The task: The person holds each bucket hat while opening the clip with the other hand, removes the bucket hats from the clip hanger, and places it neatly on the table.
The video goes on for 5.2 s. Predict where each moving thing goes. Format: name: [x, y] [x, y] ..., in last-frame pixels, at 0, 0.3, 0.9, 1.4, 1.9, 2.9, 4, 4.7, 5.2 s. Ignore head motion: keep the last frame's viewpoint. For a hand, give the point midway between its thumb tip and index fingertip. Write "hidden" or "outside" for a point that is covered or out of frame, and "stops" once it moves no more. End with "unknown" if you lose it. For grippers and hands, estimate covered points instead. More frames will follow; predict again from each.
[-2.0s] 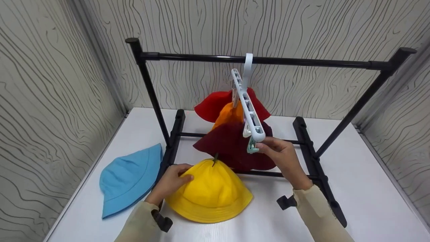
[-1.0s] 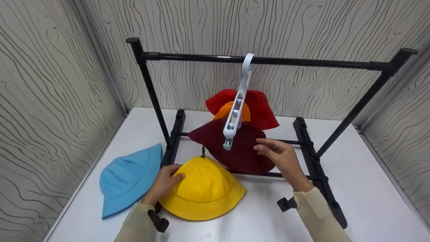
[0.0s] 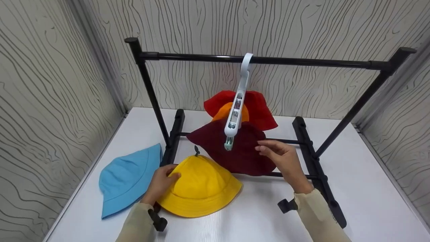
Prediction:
yellow bucket hat: [199, 186] [199, 186] [200, 186] [200, 187] [201, 188] [210, 197] stops
left hand: [185, 176] [185, 176] [184, 176] [184, 176] [185, 176] [192, 141] [230, 123] [248, 119] [251, 120]
right hand: [264, 152] [265, 153] [264, 154] [265, 156] [269, 154] [273, 140] [272, 133] [268, 130] [264, 129]

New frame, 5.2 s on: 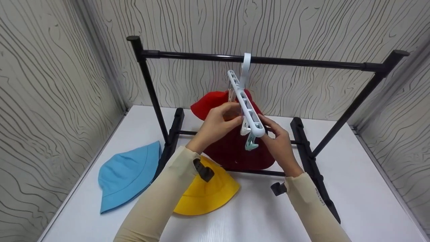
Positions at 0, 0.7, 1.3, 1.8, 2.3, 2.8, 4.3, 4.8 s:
maroon bucket hat: [238, 147] [237, 147] [235, 150] [236, 151] [237, 153] [238, 154] [247, 160] [251, 163]
right hand: [262, 127] [259, 129] [259, 129] [258, 129] [257, 130] [257, 131] [263, 140] [269, 144]

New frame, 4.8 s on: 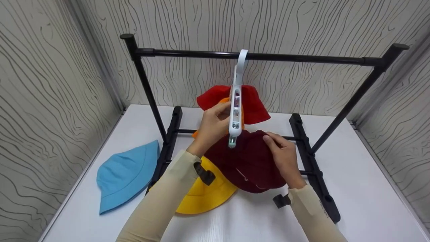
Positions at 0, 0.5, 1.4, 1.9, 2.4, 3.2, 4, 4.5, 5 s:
maroon bucket hat: [250, 161] [255, 165] [260, 168] [262, 171] [263, 174] [264, 177] [262, 180] stops
right hand: [268, 141] [274, 144] [284, 149] [287, 150] [290, 153] [292, 155] [285, 159] stops

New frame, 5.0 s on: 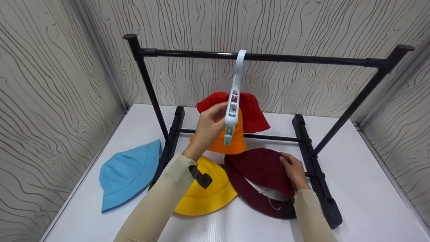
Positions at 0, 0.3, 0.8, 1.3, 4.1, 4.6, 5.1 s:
orange bucket hat: [228, 135] [228, 135] [228, 135] [228, 135] [232, 125] stops
left hand: [238, 116] [234, 117] [225, 123] [220, 125] [244, 98] [243, 96] unknown
right hand: [285, 160] [284, 160] [285, 161] [288, 159] [243, 115] stops

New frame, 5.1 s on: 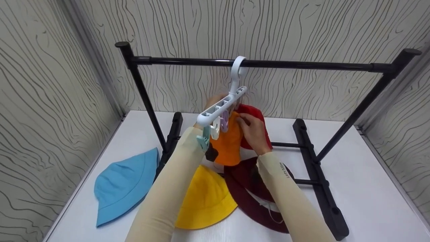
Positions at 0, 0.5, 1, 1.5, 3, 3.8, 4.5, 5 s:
orange bucket hat: [227, 141] [227, 141] [227, 142] [227, 142] [226, 150] [227, 146] [233, 142] [241, 141]
white plastic clip hanger: [226, 103] [227, 103] [226, 104] [226, 103] [231, 105] [237, 105] [238, 105] [235, 107]
right hand: [241, 122] [241, 122] [241, 124] [242, 125] [241, 132] [247, 128] [254, 125] [264, 124]

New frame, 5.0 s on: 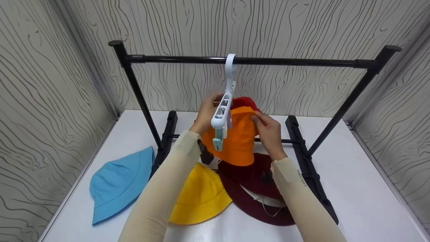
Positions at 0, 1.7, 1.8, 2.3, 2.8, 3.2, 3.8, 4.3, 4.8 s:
orange bucket hat: [234, 136] [272, 141] [276, 143] [289, 148] [308, 152] [318, 158] [325, 170] [326, 175] [327, 181]
right hand: [257, 120] [298, 123] [302, 124] [316, 130] [334, 134] [343, 140] [347, 152] [353, 159] [353, 167]

